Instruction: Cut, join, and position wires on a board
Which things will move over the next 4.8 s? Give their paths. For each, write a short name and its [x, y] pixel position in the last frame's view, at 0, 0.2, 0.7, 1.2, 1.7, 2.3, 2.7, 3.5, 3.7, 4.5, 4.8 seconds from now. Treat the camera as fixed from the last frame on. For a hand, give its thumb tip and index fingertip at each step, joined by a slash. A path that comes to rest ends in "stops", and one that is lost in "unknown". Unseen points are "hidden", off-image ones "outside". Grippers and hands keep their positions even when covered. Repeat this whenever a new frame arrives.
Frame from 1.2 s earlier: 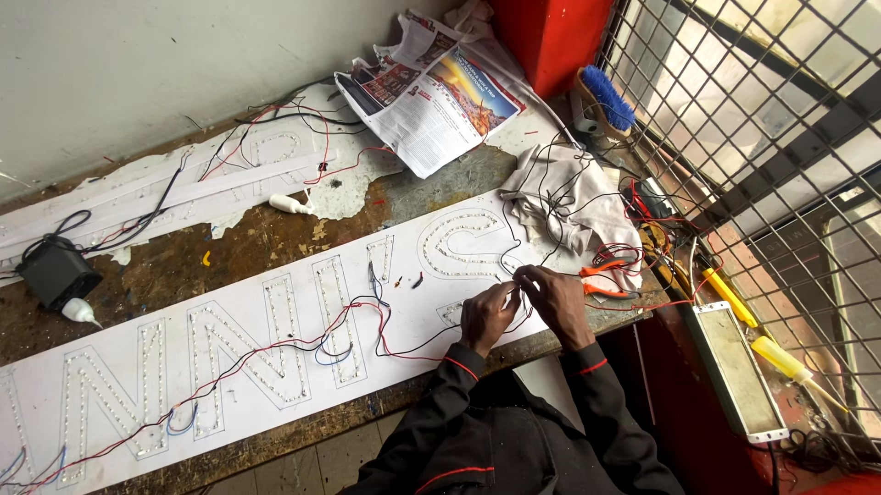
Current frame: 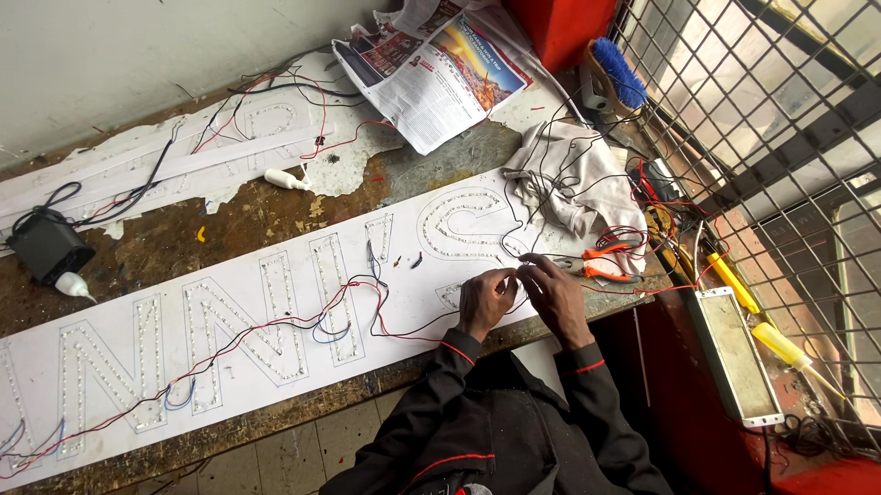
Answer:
thin black wire: [541, 227] [561, 237] [549, 254] [560, 256] [538, 233] [553, 238] [559, 255] [532, 232] [532, 230] [542, 232] [528, 232]
right hand: [521, 273]/[515, 274] [523, 266]/[521, 265] [518, 263]/[514, 259] [512, 277]/[519, 270] [521, 275]/[519, 276] [516, 271]/[521, 269] [526, 268]/[522, 253] [516, 269]/[520, 274] [511, 272]/[516, 275] [510, 271]/[516, 263] [531, 259]/[538, 259]

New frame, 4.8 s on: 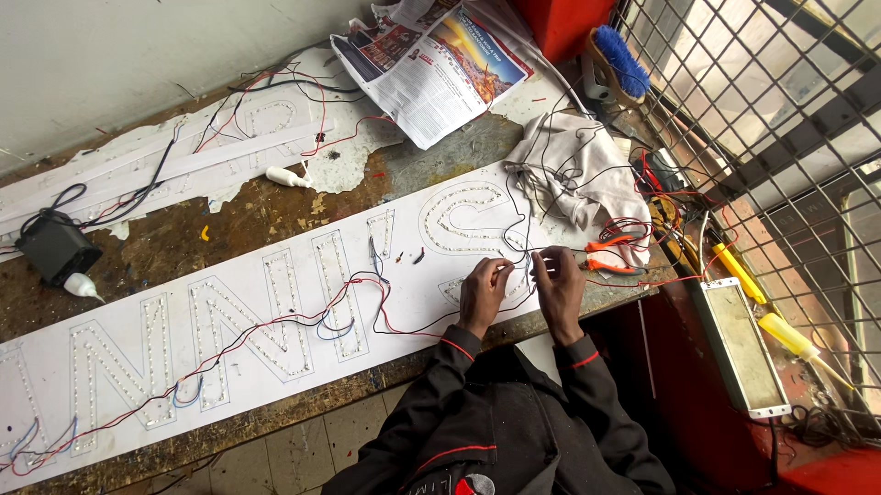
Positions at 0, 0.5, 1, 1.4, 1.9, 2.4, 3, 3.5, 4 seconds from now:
thin black wire: [530, 227] [538, 228] [531, 234] [535, 234] [548, 231] [536, 228] [534, 229] [555, 230] [549, 278]
left hand: [511, 265]/[511, 264] [511, 275]/[515, 271] [508, 275]/[511, 271] [511, 275]/[518, 272] [517, 280]/[517, 275] [512, 269]/[516, 266] [516, 271]/[516, 265] [521, 273]/[520, 267] [514, 291]/[508, 273]
right hand: [533, 254]/[540, 253] [517, 267]/[515, 279] [536, 261]/[532, 264] [515, 271]/[524, 269] [520, 268]/[529, 270] [515, 265]/[517, 257] [519, 263]/[519, 274] [518, 268]/[522, 280] [566, 275]/[558, 275]

